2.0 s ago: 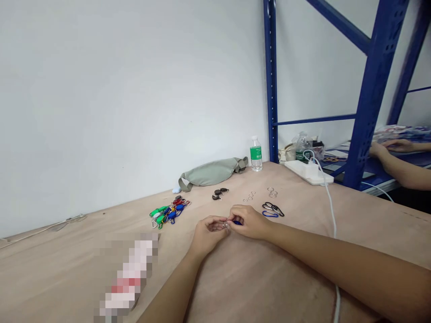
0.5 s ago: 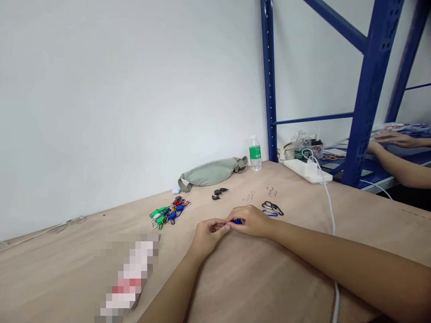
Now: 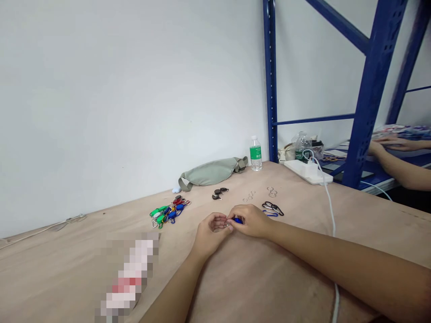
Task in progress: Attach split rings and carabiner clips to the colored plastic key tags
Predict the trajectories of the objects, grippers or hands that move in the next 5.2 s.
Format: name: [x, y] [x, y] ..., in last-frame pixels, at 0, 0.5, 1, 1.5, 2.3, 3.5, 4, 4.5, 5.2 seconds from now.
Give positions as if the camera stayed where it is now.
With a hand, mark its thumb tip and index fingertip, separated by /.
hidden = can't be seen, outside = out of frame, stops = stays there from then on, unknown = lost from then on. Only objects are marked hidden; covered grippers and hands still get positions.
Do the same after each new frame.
blue plastic key tag: [238, 220] [236, 221] [237, 216] [225, 209] [217, 200] stops
blue plastic key tag: [171, 214] [171, 214] [171, 214] [171, 214] [171, 214] hidden [212, 216] [222, 227] [217, 233]
blue carabiner clip: [172, 220] [172, 220] [172, 220] [172, 220] [172, 220] hidden [211, 231] [223, 238] [214, 242]
small metal ring: [228, 223] [225, 223] [230, 209] [229, 208] [256, 189] hidden hidden hidden hidden
left hand: [233, 228]/[228, 219] [231, 228]/[230, 221] [228, 231]/[226, 216] [223, 230]/[223, 223] [200, 220]/[202, 214] [177, 215]/[175, 206] [210, 212]/[210, 208] [223, 222]/[222, 218] [222, 226]/[224, 223]
right hand: [231, 222]/[229, 223] [231, 223]/[228, 223] [233, 209]/[231, 210] [232, 213]/[232, 205] [261, 190]/[256, 188] [236, 218]/[230, 221] [229, 226]/[225, 213] [228, 225]/[222, 223] [230, 223]/[224, 223]

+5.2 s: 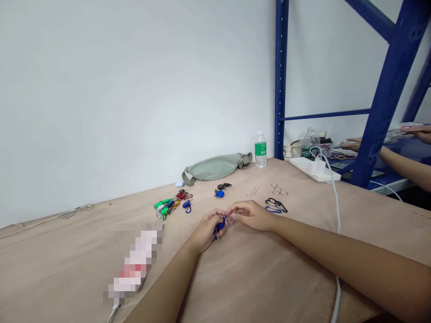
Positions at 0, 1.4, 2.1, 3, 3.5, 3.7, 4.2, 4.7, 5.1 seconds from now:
metal split ring: [226, 218] [233, 221] [233, 217] [234, 222] [228, 217] [230, 217] [232, 221] [232, 218] [235, 210]
left hand: [224, 220]/[226, 217] [231, 224]/[230, 223] [236, 225]/[232, 223] [233, 225]/[237, 229] [228, 219]/[228, 223] [229, 221]/[230, 224] [228, 222]/[230, 224] [229, 223]/[231, 225] [232, 227]/[234, 229]
right hand: [233, 217]/[226, 217] [241, 223]/[238, 227] [238, 222]/[237, 226] [241, 226]/[241, 229] [231, 221]/[226, 216] [230, 217]/[232, 218] [233, 221]/[231, 220] [232, 219]/[233, 217] [232, 211]/[238, 211]

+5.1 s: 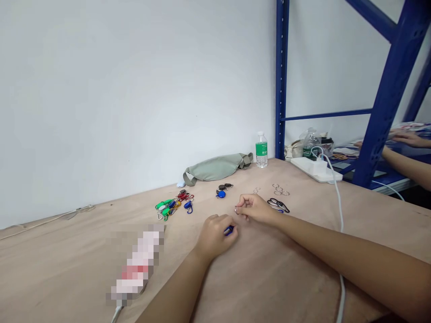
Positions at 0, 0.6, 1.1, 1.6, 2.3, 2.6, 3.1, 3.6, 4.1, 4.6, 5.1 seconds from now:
blue plastic key tag: [229, 230] [223, 223] [221, 221] [225, 215] [228, 211] [228, 213] [229, 217] [227, 216] [227, 219] [221, 219] [222, 217]
blue carabiner clip: hidden hidden hidden [224, 226] [234, 227] [237, 228] [238, 224] hidden hidden hidden [231, 215]
metal split ring: [238, 210] [276, 188] hidden hidden hidden hidden hidden hidden hidden hidden hidden
left hand: [235, 227]/[237, 230] [227, 223]/[231, 224] [225, 215]/[224, 213] [223, 208]/[217, 208] [229, 215]/[219, 208] [231, 220]/[224, 207] [235, 226]/[231, 211] [232, 223]/[228, 211] [232, 224]/[229, 219] [224, 224]/[227, 216] [237, 221]/[228, 216]
right hand: [234, 211]/[240, 212] [279, 188]/[276, 187] [273, 190]/[274, 192] [230, 228]/[229, 212] [232, 220]/[236, 220] [232, 216]/[237, 216] [231, 213]/[235, 218] [230, 212]/[233, 222] [233, 217]/[234, 224] [233, 207]/[232, 217] [232, 210]/[226, 212]

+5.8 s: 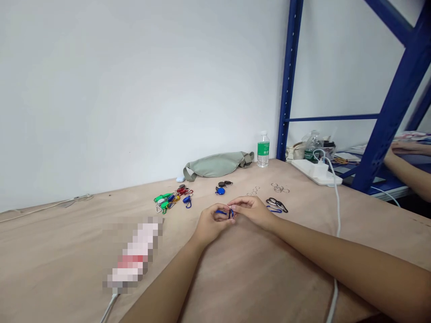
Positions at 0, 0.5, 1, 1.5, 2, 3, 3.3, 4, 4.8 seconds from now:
blue plastic key tag: [220, 212] [220, 211] [221, 212] [221, 210] [221, 213] [214, 188] stops
blue key tag with carabiner: [187, 200] [187, 200] [187, 200] [187, 200] [187, 200] [187, 200] [197, 204] [228, 214] [221, 219]
blue carabiner clip: [232, 214] [227, 209] [228, 211] [227, 209] [242, 208] hidden hidden hidden hidden
left hand: [237, 222]/[231, 211] [234, 215]/[228, 207] [235, 217]/[229, 208] [232, 215]/[222, 203] [227, 216]/[226, 210] [221, 197]/[216, 190] [193, 200]/[189, 195] [228, 211]/[227, 212] [229, 215]/[227, 211]
right hand: [232, 207]/[228, 206] [232, 210]/[231, 208] [240, 200]/[237, 199] [249, 195]/[244, 193] [245, 205]/[239, 204] [252, 203]/[251, 208] [244, 214]/[243, 217] [236, 213]/[228, 208] [235, 210]/[233, 208]

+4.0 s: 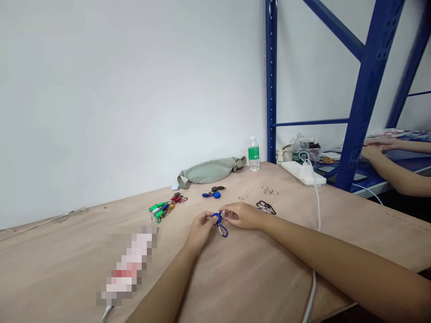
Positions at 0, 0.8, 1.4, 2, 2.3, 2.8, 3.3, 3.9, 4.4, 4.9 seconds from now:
blue key tag with carabiner: [218, 220] [211, 225] [211, 226] [212, 225] [211, 226] [213, 227] [214, 228] [210, 225] [213, 227] [215, 228]
left hand: [219, 217]/[219, 218] [220, 221]/[218, 217] [220, 217]/[219, 220] [221, 218]/[219, 221] [222, 219]/[219, 221] [224, 222]/[222, 224] [225, 225]/[221, 228] [219, 218]/[217, 223] [224, 222]/[223, 227] [225, 227]/[225, 232]
right hand: [227, 219]/[220, 214] [225, 216]/[223, 214] [229, 225]/[224, 226] [230, 224]/[227, 226] [232, 228]/[231, 230] [234, 231]/[235, 232] [234, 232]/[236, 234] [224, 223]/[224, 217] [224, 225]/[225, 221] [223, 218]/[230, 214]

